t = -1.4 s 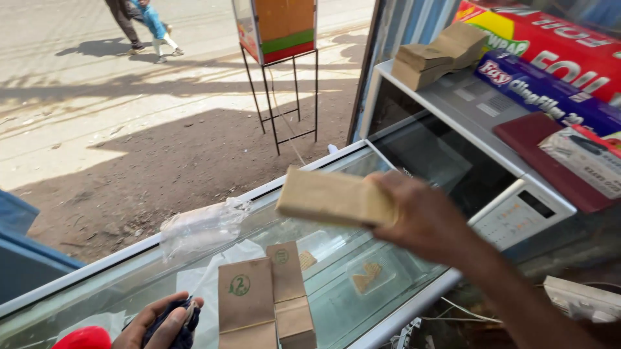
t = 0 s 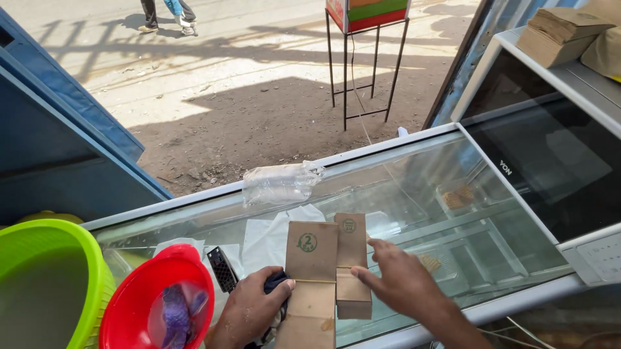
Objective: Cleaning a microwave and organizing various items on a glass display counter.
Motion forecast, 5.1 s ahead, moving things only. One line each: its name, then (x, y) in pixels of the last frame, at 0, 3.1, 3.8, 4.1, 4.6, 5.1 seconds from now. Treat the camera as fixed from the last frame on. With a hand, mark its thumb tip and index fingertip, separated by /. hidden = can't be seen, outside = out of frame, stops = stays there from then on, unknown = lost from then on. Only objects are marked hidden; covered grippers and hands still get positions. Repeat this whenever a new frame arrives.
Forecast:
navy, beige and yellow cloth: (274, 296) (320, 277) (384, 231) (385, 253) (406, 243) (334, 267)
black stapler: (222, 269) (222, 269) (222, 269) (239, 268) (268, 267) (316, 263)
left hand: (289, 281)/(282, 269) (315, 252)/(317, 237) (269, 271)/(258, 248) (244, 278)/(235, 256) (271, 264)/(265, 256) (312, 245)/(324, 241)
right hand: (354, 269)/(368, 238) (536, 152)/(528, 126) (393, 210)/(387, 203) (391, 226)/(385, 219) (438, 226)/(426, 212) (336, 273)/(338, 250)

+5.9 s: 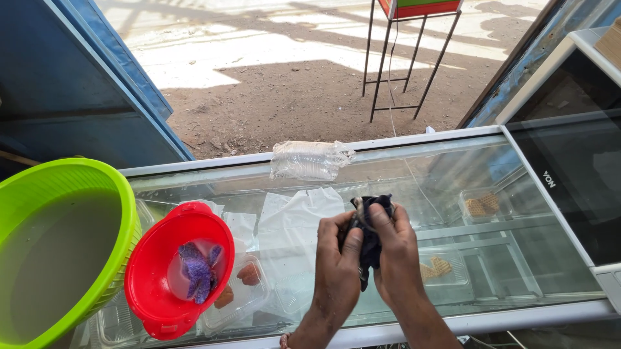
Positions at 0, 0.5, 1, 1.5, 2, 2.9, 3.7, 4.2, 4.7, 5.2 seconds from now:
navy, beige and yellow cloth: (371, 233) (355, 278) (373, 241) (374, 234) (395, 213) (402, 235) (399, 233) (369, 242) (407, 224) (433, 251)
black stapler: (347, 231) (345, 216) (345, 219) (340, 204) (368, 227) (376, 237) (372, 236) (389, 221) (432, 245) (477, 271)
left hand: (355, 231)/(356, 214) (335, 207)/(336, 189) (335, 207)/(328, 213) (336, 213)/(336, 206) (367, 231)/(366, 215) (356, 245)/(370, 253) (343, 231)/(363, 241) (351, 234)/(371, 238) (360, 219)/(400, 225) (442, 281)/(436, 272)
right hand: (375, 208)/(370, 205) (350, 261)/(351, 245) (378, 240)/(366, 224) (386, 234)/(379, 208) (392, 201)/(391, 204) (393, 213)/(386, 213) (388, 226)/(401, 210) (359, 271)/(353, 251) (374, 269)/(371, 232) (442, 238)/(440, 259)

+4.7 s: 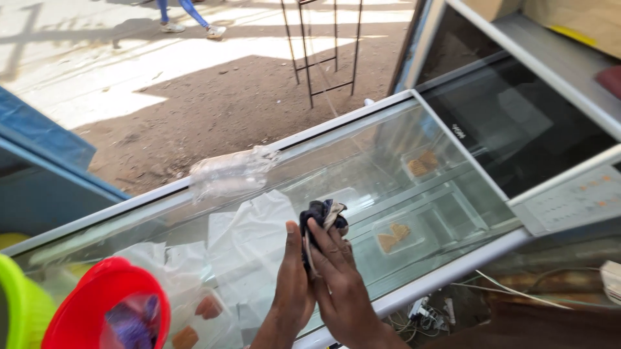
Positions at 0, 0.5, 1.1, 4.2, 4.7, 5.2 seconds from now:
navy, beige and yellow cloth: (322, 223) (346, 245) (397, 267) (353, 217) stops
black stapler: (345, 244) (395, 254) (421, 220) outside outside hidden
clear plastic-wrapped pack of containers: (231, 173) (231, 173) (231, 173) (428, 27) outside hidden
left hand: (290, 224)/(335, 216) (386, 260)/(382, 249) (365, 259)/(362, 229) unknown
right hand: (316, 271)/(303, 234) (377, 217)/(379, 238) (399, 221)/(403, 221) (411, 62)/(421, 15) outside (607, 54)/outside

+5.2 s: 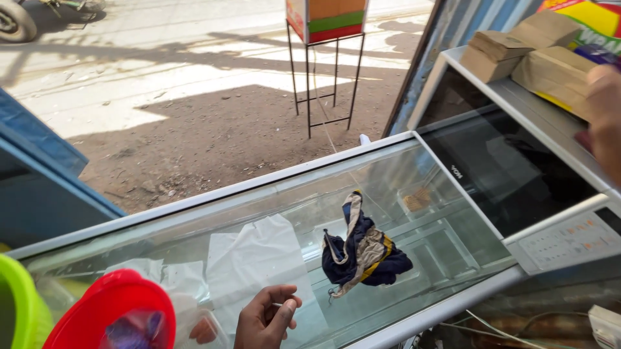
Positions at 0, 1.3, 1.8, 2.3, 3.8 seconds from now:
left hand: (293, 301)/(295, 291) outside outside unknown
right hand: (592, 124)/(591, 71) outside outside outside outside

